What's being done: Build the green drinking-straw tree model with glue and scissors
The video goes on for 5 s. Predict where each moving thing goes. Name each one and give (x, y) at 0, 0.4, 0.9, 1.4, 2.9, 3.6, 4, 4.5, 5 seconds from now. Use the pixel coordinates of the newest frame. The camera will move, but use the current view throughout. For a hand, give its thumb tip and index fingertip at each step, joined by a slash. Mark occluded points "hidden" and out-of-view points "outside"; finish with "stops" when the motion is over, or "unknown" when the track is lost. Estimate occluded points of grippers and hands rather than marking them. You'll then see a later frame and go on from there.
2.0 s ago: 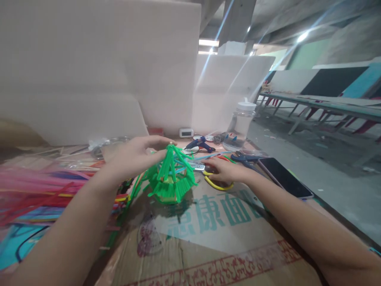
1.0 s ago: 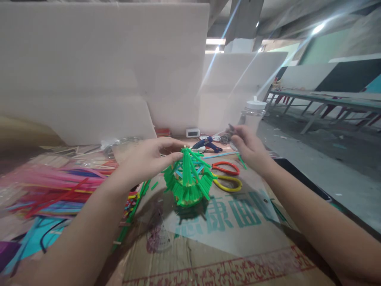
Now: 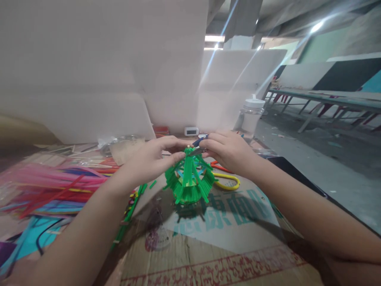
green straw tree model: (190, 179) (191, 179) (190, 180) (190, 181) (182, 172) stops
small metal thread snips: (196, 151) (202, 150) (195, 152) (194, 153) (211, 188) (205, 202) stops
left hand: (186, 154)/(195, 146) (187, 154)/(195, 147) (186, 153)/(194, 146) (186, 154)/(195, 148) (184, 156)/(185, 142) (183, 154)/(183, 142) (184, 155)/(183, 143) (184, 154)/(184, 143) (181, 162)/(184, 142)
right hand: (200, 153)/(199, 150) (204, 155)/(201, 147) (198, 156)/(197, 150) (197, 158)/(197, 150) (217, 190)/(217, 186) (182, 176)/(185, 173) (183, 175)/(185, 172) (183, 176)/(182, 172) (184, 180)/(185, 170)

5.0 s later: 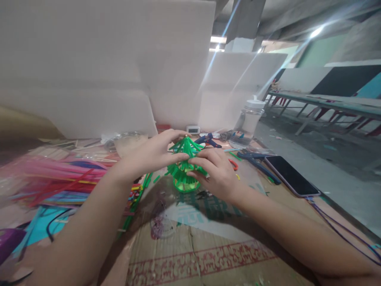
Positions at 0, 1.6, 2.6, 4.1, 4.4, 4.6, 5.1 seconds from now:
red and yellow handled scissors: (234, 168) (234, 168) (214, 170) (233, 181) (226, 178) (224, 178) (221, 178)
left hand: (188, 156)/(190, 137) (183, 166)/(182, 138) (169, 147)/(167, 149) (183, 168)/(179, 132) (185, 168)/(184, 136) stops
right hand: (190, 173)/(191, 164) (204, 164)/(198, 141) (231, 189)/(215, 171) (237, 198)/(230, 194) (230, 190)/(227, 192) (229, 187)/(222, 191) (229, 189)/(223, 194)

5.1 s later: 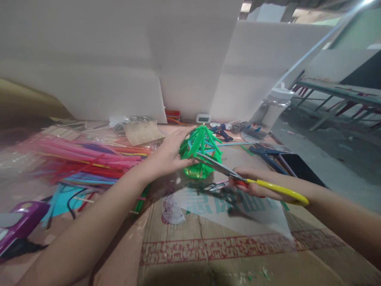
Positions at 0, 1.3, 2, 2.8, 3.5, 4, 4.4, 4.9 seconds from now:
red and yellow handled scissors: (243, 180) (235, 181) (238, 179) (240, 176) (226, 190) (223, 192) stops
left hand: (199, 162)/(201, 127) (196, 160)/(202, 129) (199, 162)/(204, 129) (200, 163)/(204, 130) (200, 156)/(200, 128) (199, 158)/(192, 151) (196, 155)/(192, 152) (199, 157)/(196, 144)
right hand: (248, 189)/(236, 190) (235, 184)/(224, 189) (240, 180)/(231, 190) (232, 189)/(232, 185) (226, 197)/(213, 182) unknown

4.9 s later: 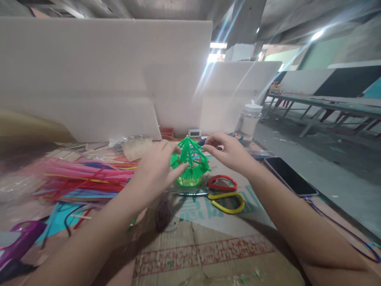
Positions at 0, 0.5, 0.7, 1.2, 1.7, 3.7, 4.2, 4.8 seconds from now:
short green straw piece: hidden hidden hidden hidden hidden hidden (217, 131) (192, 155)
left hand: (186, 163)/(182, 152) (178, 154)/(179, 139) (183, 158)/(183, 142) (183, 157)/(185, 145) (185, 159)/(184, 143) (165, 159)/(163, 159) (169, 141)/(167, 141) (186, 141)/(183, 144)
right hand: (203, 147)/(205, 148) (191, 166)/(188, 165) (189, 164)/(186, 164) (190, 164)/(186, 164) (191, 159)/(193, 158) unknown

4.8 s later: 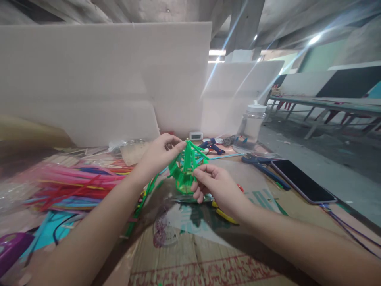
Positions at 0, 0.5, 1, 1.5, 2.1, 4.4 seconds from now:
red and yellow handled scissors: (213, 203) (213, 203) (213, 203) (213, 203) (213, 203) (226, 192)
short green straw piece: (193, 157) (192, 157) (190, 156) (191, 156) (205, 154) (181, 139)
left hand: (186, 142)/(183, 146) (183, 145)/(180, 140) (184, 146)/(183, 140) (181, 144)/(184, 134) (196, 157)/(199, 158) (179, 139)/(179, 143)
right hand: (191, 169)/(194, 177) (195, 168)/(195, 161) (197, 169)/(191, 158) (197, 167)/(195, 160) (207, 156)/(199, 153) (228, 195)/(214, 189)

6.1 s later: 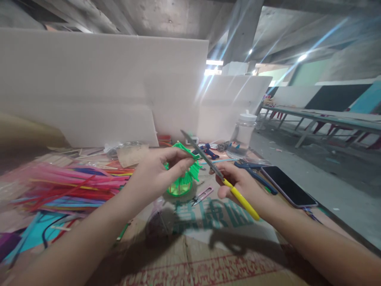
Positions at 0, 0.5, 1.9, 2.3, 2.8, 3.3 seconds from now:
red and yellow handled scissors: (225, 181) (224, 175) (231, 173) stops
short green straw piece: (193, 156) (182, 148) (190, 164) (186, 158) stops
left hand: (193, 161)/(192, 166) (175, 149)/(180, 149) (185, 156)/(194, 150) (177, 144)/(178, 139) (181, 149)/(182, 144) (179, 149)/(181, 145)
right hand: (216, 193)/(210, 178) (223, 179)/(220, 173) (193, 174)/(195, 183) (193, 172)/(199, 182) (189, 172)/(197, 182) (189, 176)/(194, 185)

